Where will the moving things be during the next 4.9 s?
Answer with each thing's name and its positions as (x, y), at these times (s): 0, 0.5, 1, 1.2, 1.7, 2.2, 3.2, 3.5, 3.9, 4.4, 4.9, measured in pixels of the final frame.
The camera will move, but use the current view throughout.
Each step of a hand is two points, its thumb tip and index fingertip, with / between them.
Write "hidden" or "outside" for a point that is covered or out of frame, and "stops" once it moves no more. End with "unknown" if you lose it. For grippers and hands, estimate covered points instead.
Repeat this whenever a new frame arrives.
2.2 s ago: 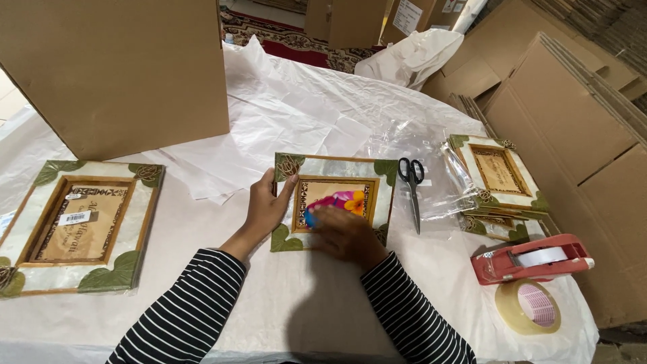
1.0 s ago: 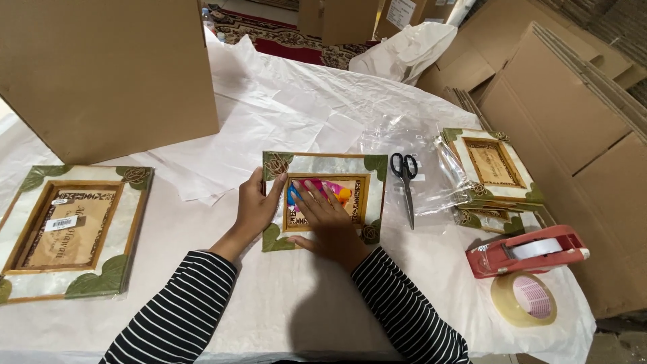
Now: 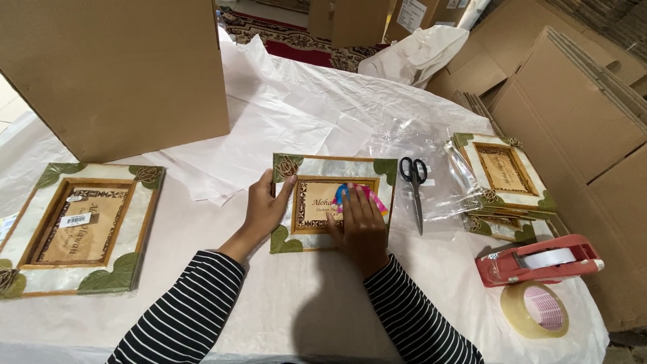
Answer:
colorful floral cloth: (359, 200) (329, 207) (360, 212) (368, 201) (364, 221) (328, 215) (360, 221) (366, 219) (366, 200) (351, 198) (333, 201)
right hand: (326, 215)/(342, 193) (293, 256)/(297, 214) (297, 248)/(336, 204) (312, 231)/(350, 188) (298, 260)/(345, 212) (281, 273)/(299, 221) (303, 243)/(344, 223) (296, 250)/(351, 215) (306, 236)/(347, 193) (298, 238)/(324, 196) (292, 254)/(300, 207)

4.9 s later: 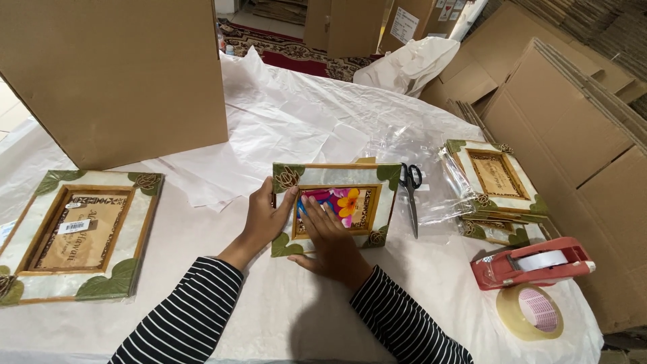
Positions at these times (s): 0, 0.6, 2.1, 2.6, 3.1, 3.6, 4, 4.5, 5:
colorful floral cloth: (330, 205) (325, 211) (356, 200) (330, 202) (325, 210) (353, 208) (363, 201) (357, 192) (329, 197)
right hand: (289, 258)/(297, 211) (294, 255)/(294, 233) (299, 244)/(325, 196) (291, 265)/(294, 214) (295, 258)/(294, 236) (318, 233)/(328, 227) (328, 220)/(344, 200) (307, 238)/(331, 194) (286, 259)/(296, 211)

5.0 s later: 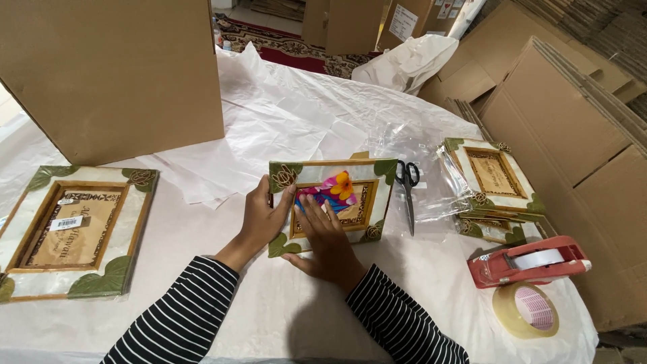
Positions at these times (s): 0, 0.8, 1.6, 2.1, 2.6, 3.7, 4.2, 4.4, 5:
white photo frame with green leaf corners: (331, 207) (323, 203) (322, 203) (325, 204) (324, 204) (335, 222) stops
colorful floral cloth: (327, 195) (344, 202) (346, 215) (370, 183) (371, 192) (404, 194) (410, 194) (392, 192) (386, 187)
left hand: (296, 181)/(288, 190) (289, 173)/(278, 191) (289, 171)/(279, 190) (289, 173)/(282, 190) (285, 167)/(285, 183) (301, 180)/(292, 199) (300, 185)/(290, 202) stops
right hand: (283, 258)/(293, 209) (315, 223)/(334, 204) (332, 221)/(346, 221) (353, 199)/(373, 177) (352, 207)/(378, 187) (410, 190)/(410, 172) (415, 192)/(419, 179) (394, 192)/(392, 181) (381, 197)/(382, 179)

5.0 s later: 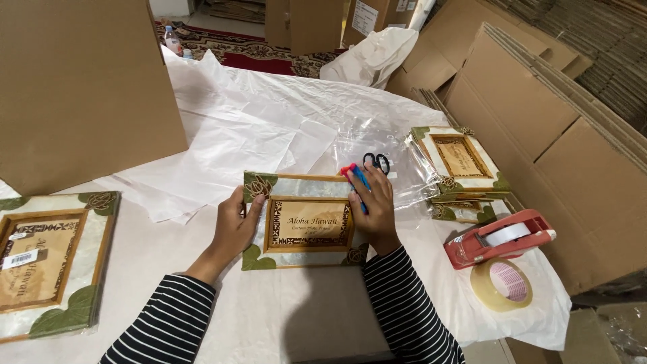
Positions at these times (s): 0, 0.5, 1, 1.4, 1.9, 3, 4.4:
white photo frame with green leaf corners: (308, 223) (310, 222) (314, 221) (299, 215) (298, 215) (298, 215) (310, 218)
colorful floral cloth: (355, 181) (339, 184) (323, 187) (347, 176) (344, 180) (347, 180) (300, 190)
left hand: (269, 190)/(260, 205) (268, 188)/(259, 205) (271, 191)/(263, 210) (253, 183)/(246, 202) (256, 183)/(248, 203) (252, 183)/(246, 203) (263, 189)/(261, 207)
right hand: (351, 192)/(350, 173) (309, 213)/(323, 177) (289, 222)/(302, 183) (321, 207)/(336, 171) (316, 207)/(334, 172) (310, 207)/(340, 177) (266, 237)/(276, 191)

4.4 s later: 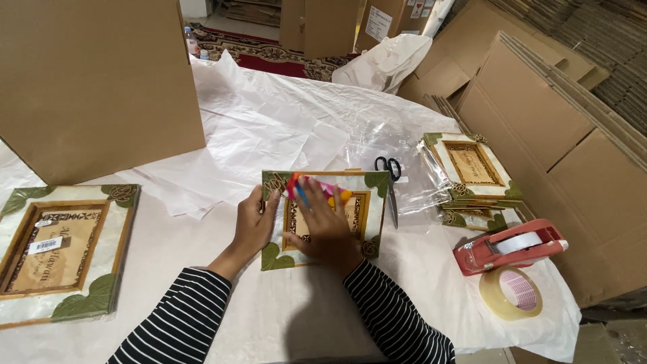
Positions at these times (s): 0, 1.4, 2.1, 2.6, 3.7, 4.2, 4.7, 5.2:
white photo frame with green leaf corners: (325, 218) (311, 213) (310, 214) (309, 212) stops
colorful floral cloth: (314, 191) (364, 177) (374, 186) (375, 194) (367, 228) (357, 235) (345, 241) (353, 241)
left hand: (280, 188)/(277, 205) (267, 181)/(263, 202) (264, 183)/(260, 202) (262, 183)/(259, 202) (256, 177)/(254, 198) stops
right hand: (279, 236)/(291, 191) (330, 200)/(359, 172) (369, 185)/(370, 173) (369, 189)/(370, 185) (364, 231)/(362, 223) (354, 242)/(351, 239) (343, 244)/(338, 242) (350, 238)/(346, 235)

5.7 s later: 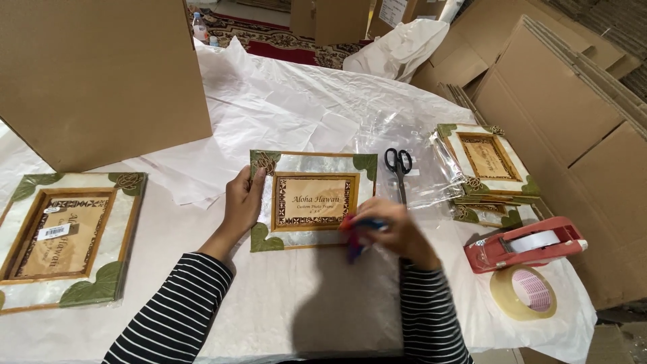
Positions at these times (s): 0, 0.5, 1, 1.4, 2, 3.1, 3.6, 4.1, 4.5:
colorful floral cloth: (357, 235) (346, 240) (256, 263) (261, 248) (263, 239) (271, 221) (275, 227) (292, 202) (290, 197)
left hand: (262, 168)/(264, 189) (266, 170)/(266, 189) (267, 166)/(268, 186) (265, 169)/(266, 189) (251, 168)/(271, 183) (241, 174)/(274, 178) (250, 173)/(269, 185) (276, 176)/(272, 179) (278, 176)/(274, 179)
right hand: (350, 236)/(348, 226) (342, 236)/(341, 235) (259, 262)/(255, 246) (275, 235)/(270, 230) (269, 239)/(268, 223) (269, 245)/(265, 226) (266, 247)/(267, 232) (289, 217)/(284, 206) (285, 226)/(284, 195)

